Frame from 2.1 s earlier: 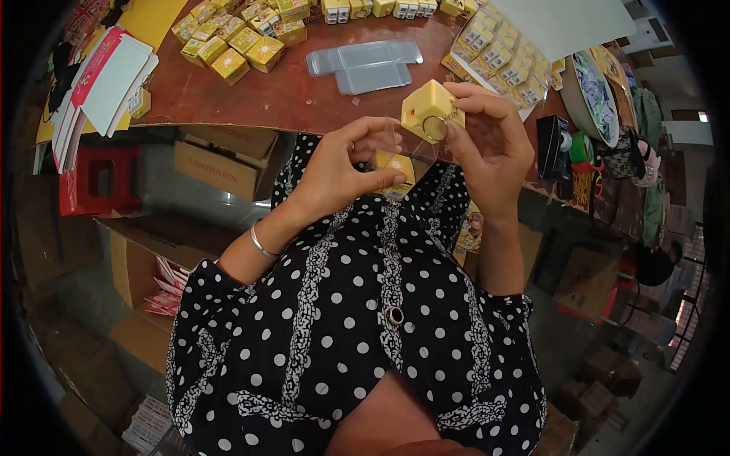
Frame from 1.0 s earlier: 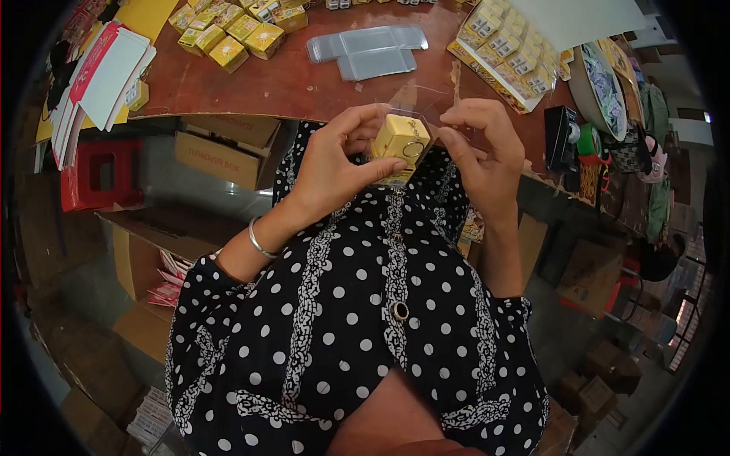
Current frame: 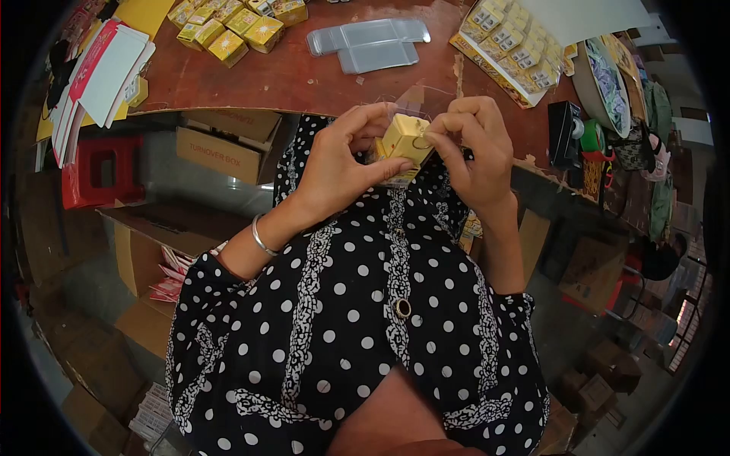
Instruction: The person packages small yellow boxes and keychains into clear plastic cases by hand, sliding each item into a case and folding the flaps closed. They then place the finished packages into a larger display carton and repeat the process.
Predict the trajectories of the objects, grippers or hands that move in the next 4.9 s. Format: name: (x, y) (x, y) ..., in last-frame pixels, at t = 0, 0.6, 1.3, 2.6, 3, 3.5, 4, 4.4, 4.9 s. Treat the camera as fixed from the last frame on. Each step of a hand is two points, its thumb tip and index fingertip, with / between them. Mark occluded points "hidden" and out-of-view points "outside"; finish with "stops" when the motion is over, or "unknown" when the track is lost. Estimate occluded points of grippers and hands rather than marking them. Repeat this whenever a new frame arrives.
yellow cube keychain: (407, 138) (405, 157) (391, 191) (388, 199) (396, 193) (423, 166) (431, 167) stops
clear plastic case with yellow box: (401, 152) (400, 173) (389, 205) (387, 211) (394, 206) (423, 176) (430, 176) stops
left hand: (408, 167)/(396, 110) (396, 177)/(386, 124) (379, 182)/(381, 172) (380, 176)/(384, 170) (383, 204)/(397, 172) (405, 177)/(420, 150) (415, 177)/(427, 151) stops
right hand: (433, 133)/(438, 124) (416, 174)/(422, 131) (408, 189)/(408, 175) (400, 175)/(405, 174) (415, 189)/(416, 178) (595, 164)/(590, 161) (578, 154)/(574, 157) (586, 164)/(581, 160) (577, 169)/(574, 166)

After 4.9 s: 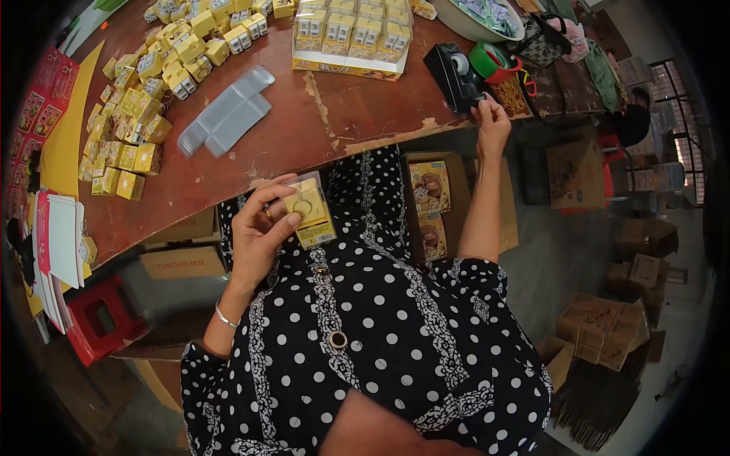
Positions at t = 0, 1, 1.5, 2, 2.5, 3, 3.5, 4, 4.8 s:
yellow cube keychain: (306, 203) (291, 166) (287, 168) (303, 184) (291, 177) (294, 213) (306, 210) (310, 209) (291, 186)
clear plastic case with yellow box: (310, 212) (293, 170) (288, 172) (307, 194) (303, 181) (308, 209) (316, 207) (319, 206) (301, 178)
left hand: (297, 218)/(292, 189) (299, 196)/(299, 176) (297, 197)/(296, 181) (305, 203)/(296, 174) (289, 197)/(264, 162) (305, 235)/(298, 190) (311, 235)/(301, 194) (313, 235)/(304, 192) (304, 210)/(281, 168)
right hand: (483, 100)/(480, 99) (321, 174)/(314, 169) (316, 173)/(310, 167) (316, 177)/(315, 156) (324, 197)/(321, 146) (468, 80)/(464, 78) (475, 84)/(474, 94) (490, 98)/(484, 98) (491, 94)/(488, 96)

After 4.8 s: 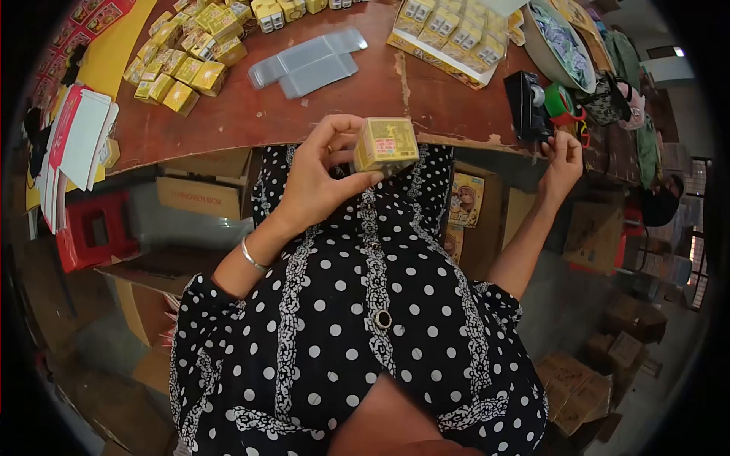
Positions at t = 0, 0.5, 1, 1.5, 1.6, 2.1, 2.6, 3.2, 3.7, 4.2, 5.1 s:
yellow cube keychain: (374, 150) (356, 132) (351, 126) (351, 124) (350, 124) (373, 147) (365, 158) (365, 158) (357, 146) (372, 143) (476, 39)
clear plastic case with yellow box: (387, 146) (373, 134) (371, 133) (369, 135) (369, 135) (379, 136) (365, 138) (364, 140) (349, 131) (370, 128) (490, 42)
left hand: (379, 178)/(369, 129) (358, 157)/(357, 122) (354, 152)/(354, 127) (361, 152)/(361, 140) (361, 153)/(360, 140) (378, 169)/(354, 126) (353, 143)/(343, 119) (344, 136)/(353, 128) (341, 131)/(337, 103) (370, 151)/(356, 107) (361, 143)/(375, 144)
right hand: (559, 134)/(555, 134) (414, 154)/(408, 166) (402, 152)/(399, 164) (398, 154)/(400, 165) (397, 151)/(400, 159) (388, 142)/(394, 117) (404, 138)/(388, 127) (409, 138)/(384, 139) (402, 146)/(393, 129) (417, 145)/(408, 138) (501, 56)/(519, 34)

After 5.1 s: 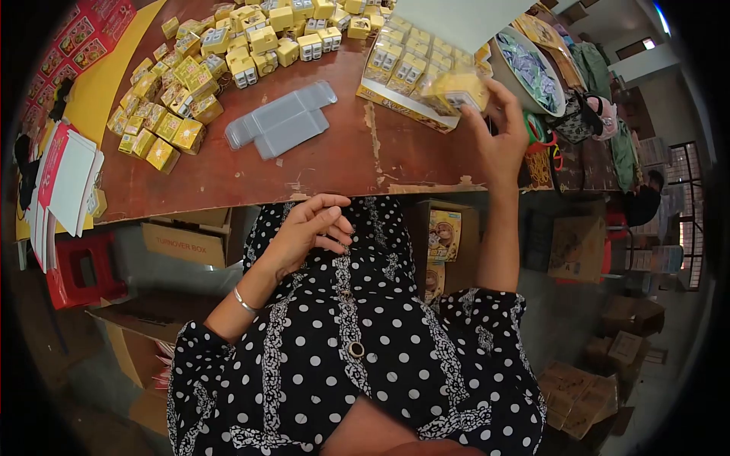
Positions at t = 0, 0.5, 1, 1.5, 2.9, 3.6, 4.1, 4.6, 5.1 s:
yellow cube keychain: (439, 91) (386, 85) (378, 78) stops
clear plastic case with yellow box: (454, 92) (391, 76) (382, 70) stops
clear plastic case: (283, 120) (283, 120) (286, 119) (286, 138) (259, 215) (268, 206) (289, 203) (298, 186) (299, 204)
small yellow box: (201, 82) (201, 82) (201, 82) (201, 82) (199, 82) (318, 111) (350, 138) (324, 133) (301, 177)
left hand: (334, 204)/(348, 201) (334, 214)/(342, 209) (277, 126)/(264, 105) (266, 132)/(264, 126) (220, 206)/(244, 193) (246, 209)/(253, 189) (273, 210)/(271, 186) (285, 209)/(275, 177) (294, 212)/(282, 176)
right hand: (464, 106)/(482, 80) (386, 81)/(396, 62) (391, 87)/(399, 62) (335, 128)/(335, 100) (201, 94)/(182, 68) (311, 118)/(303, 94) (340, 129)/(359, 116) (331, 145)/(328, 111) (308, 180)/(293, 158)

